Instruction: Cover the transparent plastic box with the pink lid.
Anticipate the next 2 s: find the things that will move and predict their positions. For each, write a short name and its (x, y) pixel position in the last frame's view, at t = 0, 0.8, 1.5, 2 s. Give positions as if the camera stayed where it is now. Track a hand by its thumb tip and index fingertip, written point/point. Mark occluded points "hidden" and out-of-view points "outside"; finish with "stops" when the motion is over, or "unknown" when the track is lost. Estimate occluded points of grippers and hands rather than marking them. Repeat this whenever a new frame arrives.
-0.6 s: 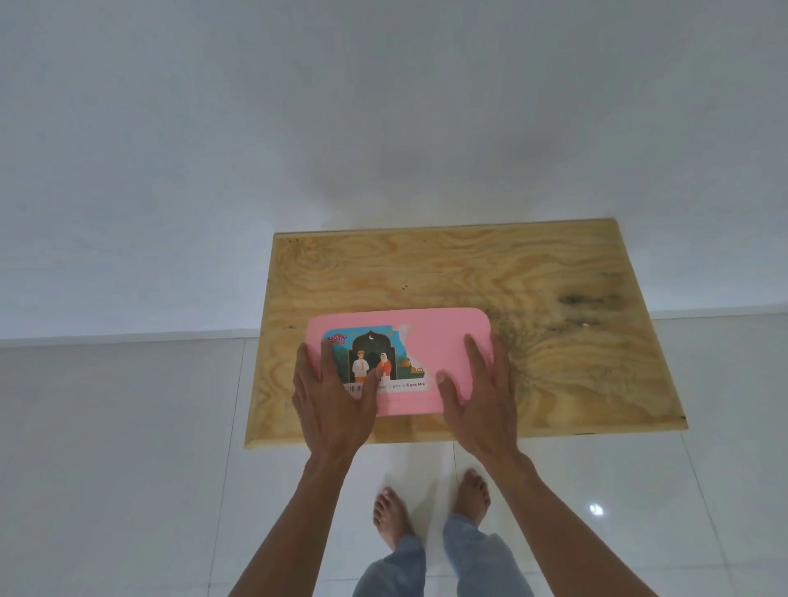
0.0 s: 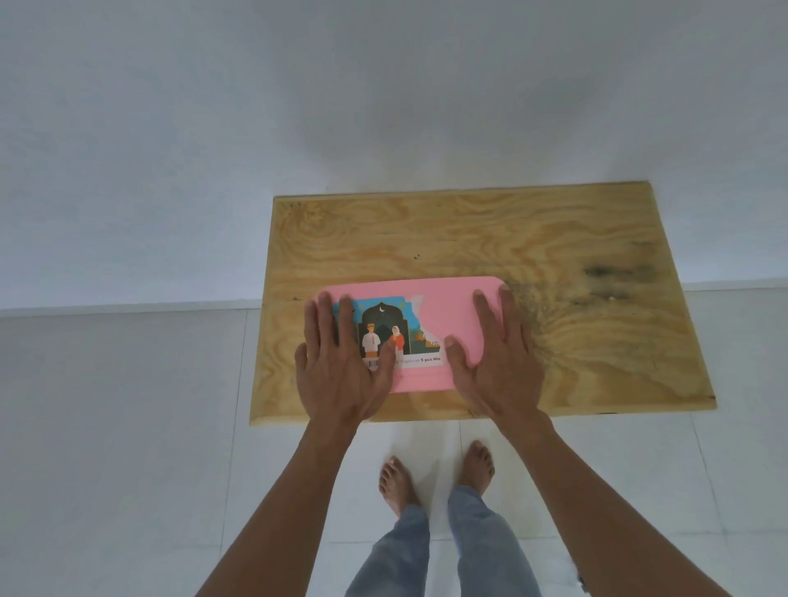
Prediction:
plastic box with pink lid: (412, 335) (413, 279) (418, 201) (419, 200)
left hand: (387, 339)/(340, 299) (392, 281)/(343, 256) (395, 202)/(354, 182) (380, 197)/(349, 171)
right hand: (454, 337)/(482, 294) (453, 279)/(486, 257) (457, 194)/(482, 173) (462, 196)/(491, 168)

